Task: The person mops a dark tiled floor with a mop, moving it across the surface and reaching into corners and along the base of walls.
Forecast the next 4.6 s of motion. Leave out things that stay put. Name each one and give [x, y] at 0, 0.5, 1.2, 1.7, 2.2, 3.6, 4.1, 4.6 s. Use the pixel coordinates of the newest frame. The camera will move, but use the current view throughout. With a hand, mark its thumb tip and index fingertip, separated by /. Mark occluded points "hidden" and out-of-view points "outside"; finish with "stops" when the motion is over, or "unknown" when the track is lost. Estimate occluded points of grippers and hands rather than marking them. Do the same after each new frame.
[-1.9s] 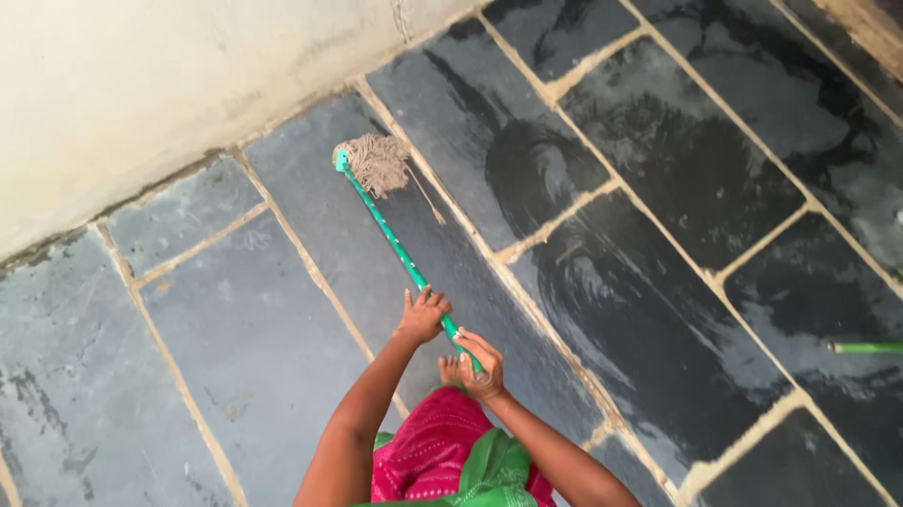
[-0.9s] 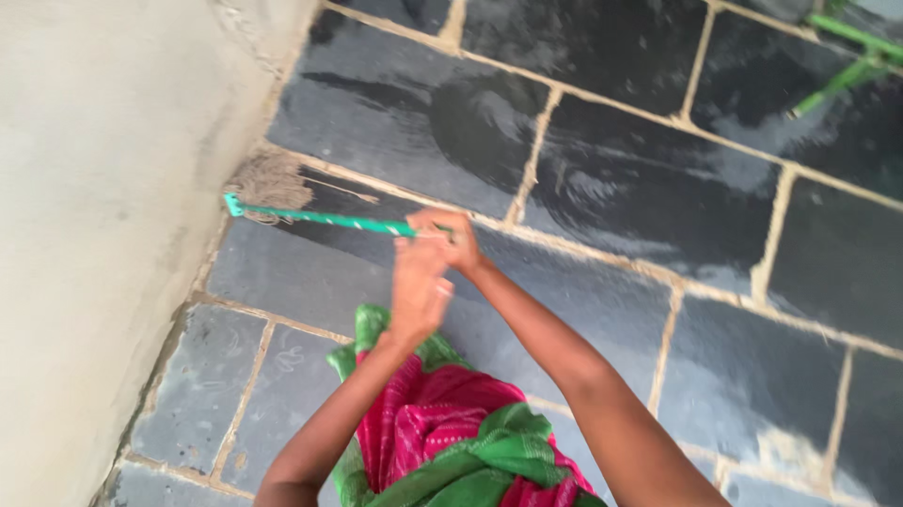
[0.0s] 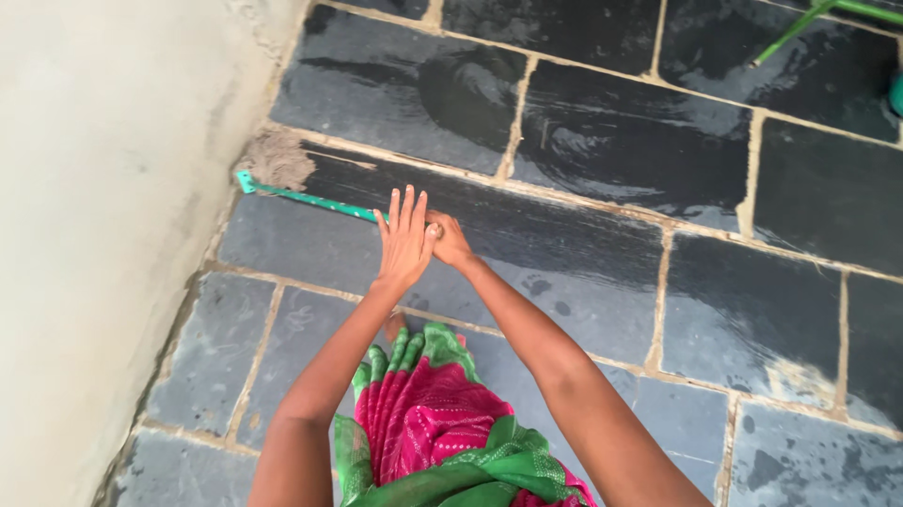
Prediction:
string mop with green handle: [327, 204] [233, 229] [369, 247] [632, 330] [655, 411] [243, 351] [424, 462] outside
left hand: [435, 226]/[423, 192] [286, 256]/[302, 250] [424, 276]/[430, 250] [639, 376]/[652, 364] [682, 496]/[674, 477] [322, 358]/[319, 352] [481, 458]/[485, 464] outside
right hand: [417, 233]/[416, 215] [292, 281]/[294, 288] [430, 353]/[424, 352] [654, 495]/[645, 484] outside [334, 442]/[323, 445] outside outside

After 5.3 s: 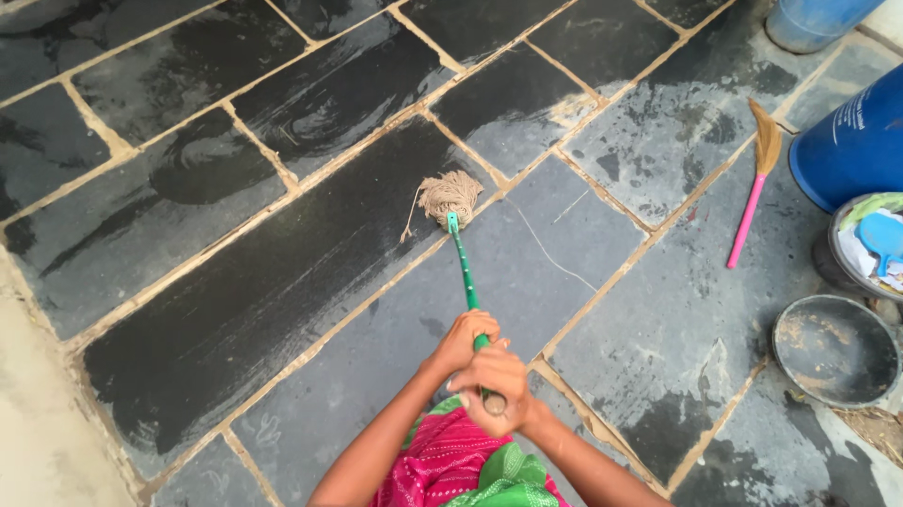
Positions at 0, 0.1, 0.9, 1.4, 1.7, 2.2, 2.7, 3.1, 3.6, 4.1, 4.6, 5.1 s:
string mop with green handle: [466, 273] [458, 286] [450, 241] [459, 243] [477, 281] [500, 274] [502, 187] [505, 196] [561, 313] [596, 367] [619, 299] [689, 310]
left hand: [504, 344]/[480, 340] [498, 368]/[474, 364] [487, 320]/[469, 319] [505, 292]/[489, 296] [534, 383]/[524, 380] [564, 419]/[559, 412] [536, 279]/[540, 270] [535, 277]/[528, 273] [579, 369]/[577, 366] [611, 435]/[611, 435] [636, 360]/[638, 362] [684, 325]/[666, 321]
right hand: [471, 386]/[460, 384] [462, 433]/[451, 417] [454, 372]/[463, 368] [478, 340]/[493, 335] [532, 458]/[542, 446] [589, 455]/[597, 453] [561, 281]/[565, 276] [545, 298]/[550, 296] [598, 449]/[615, 450] outside [707, 432]/[718, 428] [871, 428]/[873, 430]

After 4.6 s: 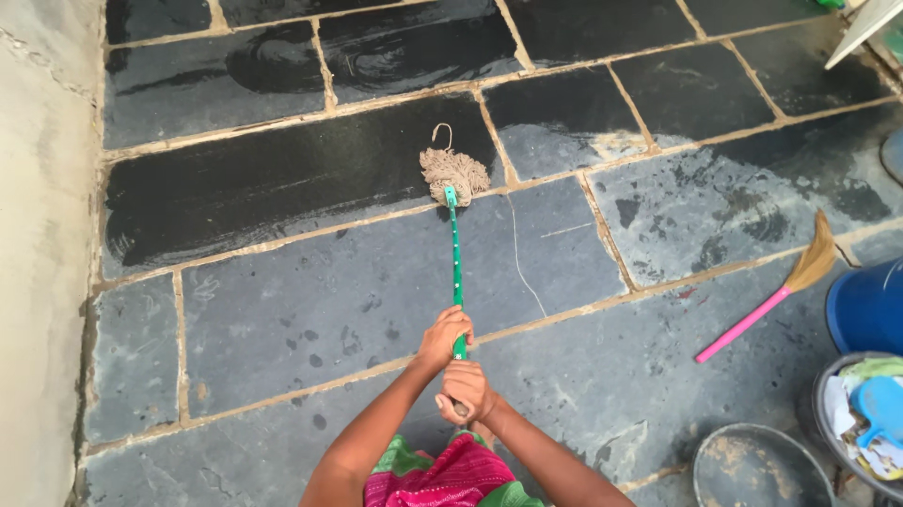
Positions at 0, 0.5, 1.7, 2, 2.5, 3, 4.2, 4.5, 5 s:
string mop with green handle: [456, 261] [491, 285] [481, 359] [426, 330] [217, 351] outside outside outside outside
left hand: [464, 336]/[464, 338] [524, 327]/[510, 315] [565, 422]/[568, 410] [517, 386]/[520, 373] [318, 374]/[322, 364] [124, 414]/[119, 408] outside outside outside
right hand: [442, 395]/[453, 396] [531, 424]/[540, 433] outside/[695, 505] [638, 447]/[632, 425] [364, 402]/[375, 383] [25, 468]/[50, 463] outside outside outside

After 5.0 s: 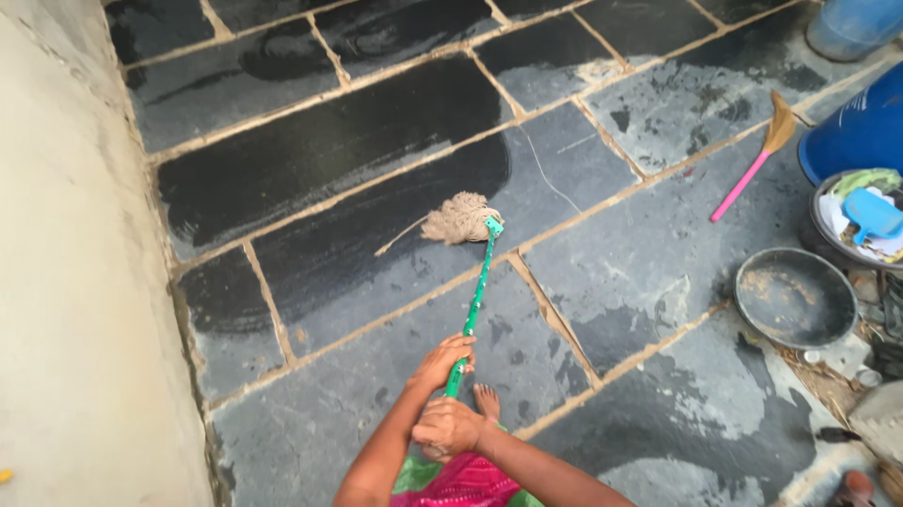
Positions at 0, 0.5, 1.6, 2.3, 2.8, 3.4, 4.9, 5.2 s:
string mop with green handle: [480, 292] [527, 171] [506, 216] [545, 101] [553, 25] [532, 112] outside [594, 2]
left hand: [472, 369]/[470, 360] [479, 294]/[475, 276] [507, 323]/[508, 320] [542, 186]/[551, 173] [533, 155]/[533, 135] [538, 199]/[539, 193] [567, 74]/[575, 46] [608, 67]/[615, 54]
right hand: [426, 443]/[428, 437] [528, 274]/[524, 267] [492, 330]/[492, 327] [552, 181]/[545, 174] [536, 55]/[536, 53] [524, 184]/[520, 178] [591, 26]/[586, 25] outside

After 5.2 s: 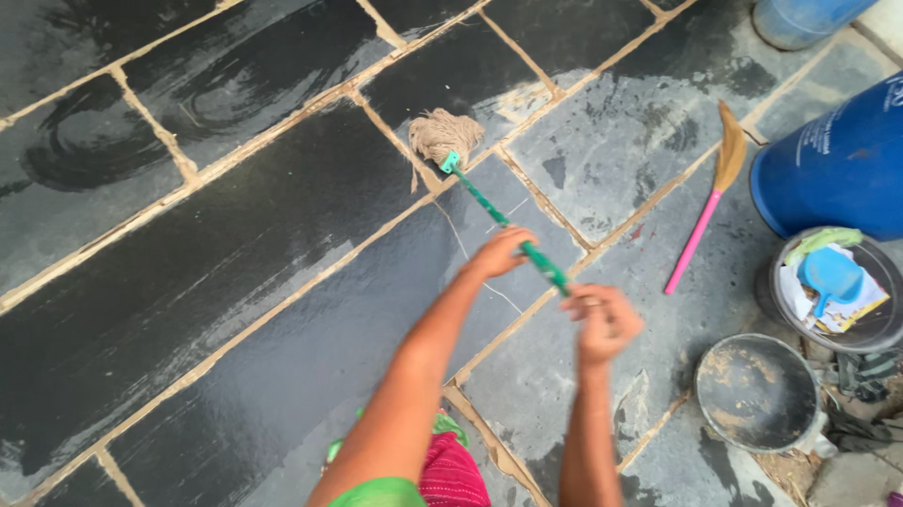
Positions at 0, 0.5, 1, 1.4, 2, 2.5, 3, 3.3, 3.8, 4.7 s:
string mop with green handle: [491, 208] [481, 235] [335, 274] [128, 390] [89, 457] [289, 370] [455, 357] [415, 432] outside outside
left hand: [526, 261]/[534, 244] [566, 272]/[565, 253] [427, 286]/[433, 269] [237, 353]/[237, 331] [214, 397]/[182, 379] [386, 335]/[395, 312] [548, 350]/[535, 332] [509, 406]/[501, 391] outside outside
right hand: [595, 288]/[579, 284] [695, 290]/[675, 286] [531, 271]/[516, 267] [287, 309]/[277, 313] [222, 394]/[216, 402] [477, 384]/[459, 380] [757, 432]/[724, 418] [711, 492]/[687, 484] outside outside

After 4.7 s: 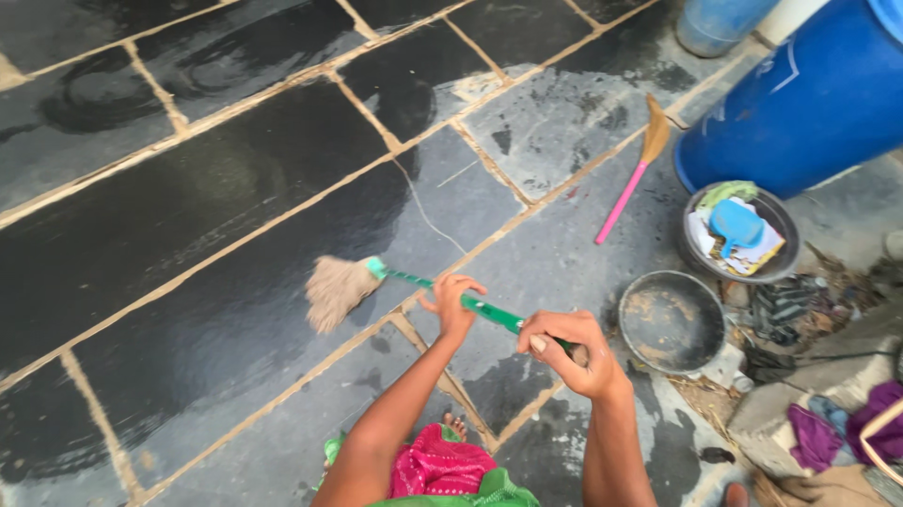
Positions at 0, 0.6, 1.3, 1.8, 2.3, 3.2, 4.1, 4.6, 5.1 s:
string mop with green handle: [420, 283] [486, 299] [346, 410] [393, 290] [442, 162] [448, 281] [497, 282] [527, 250] [528, 293]
left hand: [474, 299]/[481, 296] [543, 363]/[529, 357] [386, 495]/[363, 495] [427, 375]/[412, 376] [433, 281]/[429, 249] [436, 376]/[455, 355] [499, 377]/[498, 369] [518, 332]/[527, 315] [555, 338]/[555, 328]
right hand: [534, 339]/[527, 350] [526, 384]/[517, 386] outside [369, 426]/[380, 432] [449, 237]/[454, 241] [418, 404]/[424, 409] [472, 410]/[480, 413] [508, 356]/[517, 360] [613, 407]/[613, 420]

